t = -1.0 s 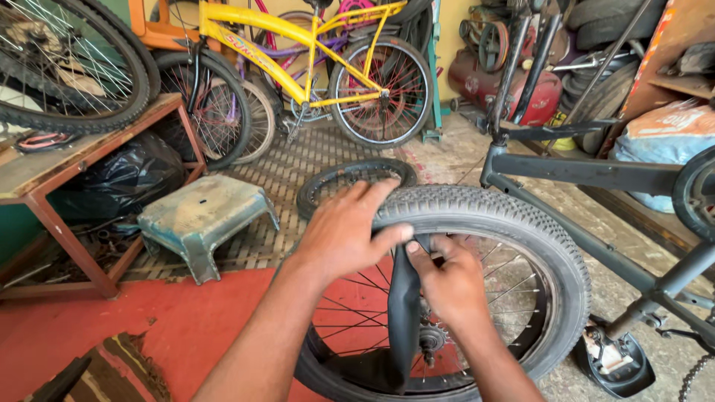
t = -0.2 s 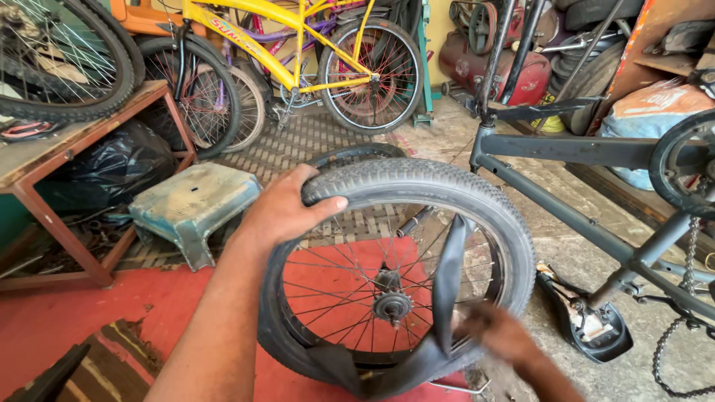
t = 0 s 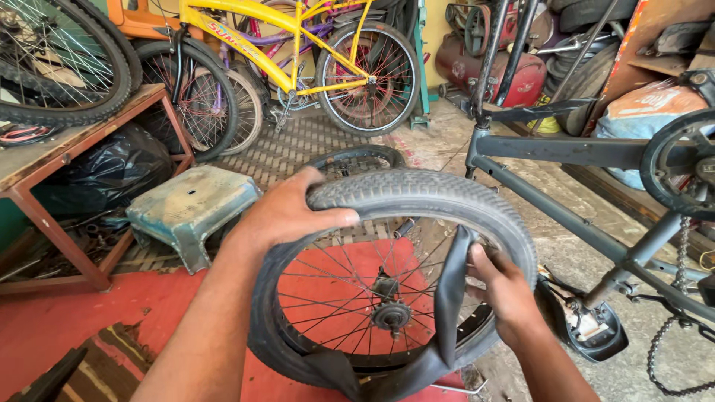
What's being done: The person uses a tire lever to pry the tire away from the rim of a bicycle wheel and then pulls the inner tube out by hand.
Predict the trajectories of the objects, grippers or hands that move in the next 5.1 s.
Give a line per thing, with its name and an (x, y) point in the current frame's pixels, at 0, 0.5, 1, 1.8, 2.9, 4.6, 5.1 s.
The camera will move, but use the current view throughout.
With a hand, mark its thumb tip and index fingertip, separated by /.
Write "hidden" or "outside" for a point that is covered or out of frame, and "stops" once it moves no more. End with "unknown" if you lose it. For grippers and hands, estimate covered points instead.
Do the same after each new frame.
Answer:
bicycle wheel with black tire: (389, 288) (418, 271) (401, 268) (385, 266) (372, 267) (369, 276) (394, 275)
black rubber inner tube: (445, 318) (433, 297) (419, 317) (481, 324) (444, 325) (468, 273) (522, 202)
left hand: (351, 221)/(327, 184) (410, 215)/(393, 167) (420, 202)/(397, 162) (337, 186)/(315, 173) (356, 187)/(333, 156) (372, 188)/(345, 160) (429, 215)/(411, 166)
right hand: (479, 251)/(473, 251) (413, 229)/(415, 218) (385, 246)/(404, 232) (512, 362)/(521, 349) (403, 251)/(407, 240) (508, 181)/(500, 170) (579, 137)/(587, 69)

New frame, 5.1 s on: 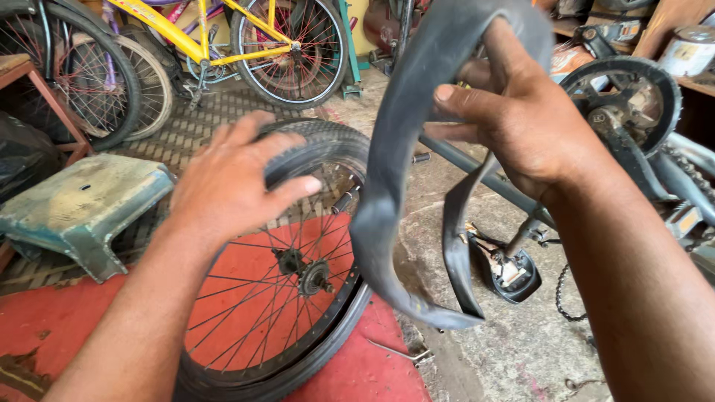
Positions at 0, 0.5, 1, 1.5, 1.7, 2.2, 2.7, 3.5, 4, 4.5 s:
bicycle wheel with black tire: (285, 257) (291, 257) (288, 257) (288, 257) (289, 256) (287, 261) (346, 254) (314, 222) (303, 181) (294, 170)
black rubber inner tube: (391, 168) (395, 187) (408, 172) (426, 232) (426, 264) (445, 279) stops
left hand: (316, 188)/(295, 137) (326, 186)/(308, 141) (317, 185)/(301, 142) (317, 188)/(302, 144) (316, 178)/(304, 130) (293, 173)/(279, 154) (304, 159)/(315, 159) (276, 158)/(260, 139) (274, 129)/(293, 144) (313, 161)/(292, 143)
right hand: (440, 93)/(448, 19) (460, 77)/outside (461, 84)/(475, 31) (474, 171)/(477, 170) (453, 176)/(456, 165) (325, 195)/(320, 189) (322, 214)/(351, 154) (315, 230)/(344, 145) (289, 147)/(328, 117) (308, 111)/(336, 105)

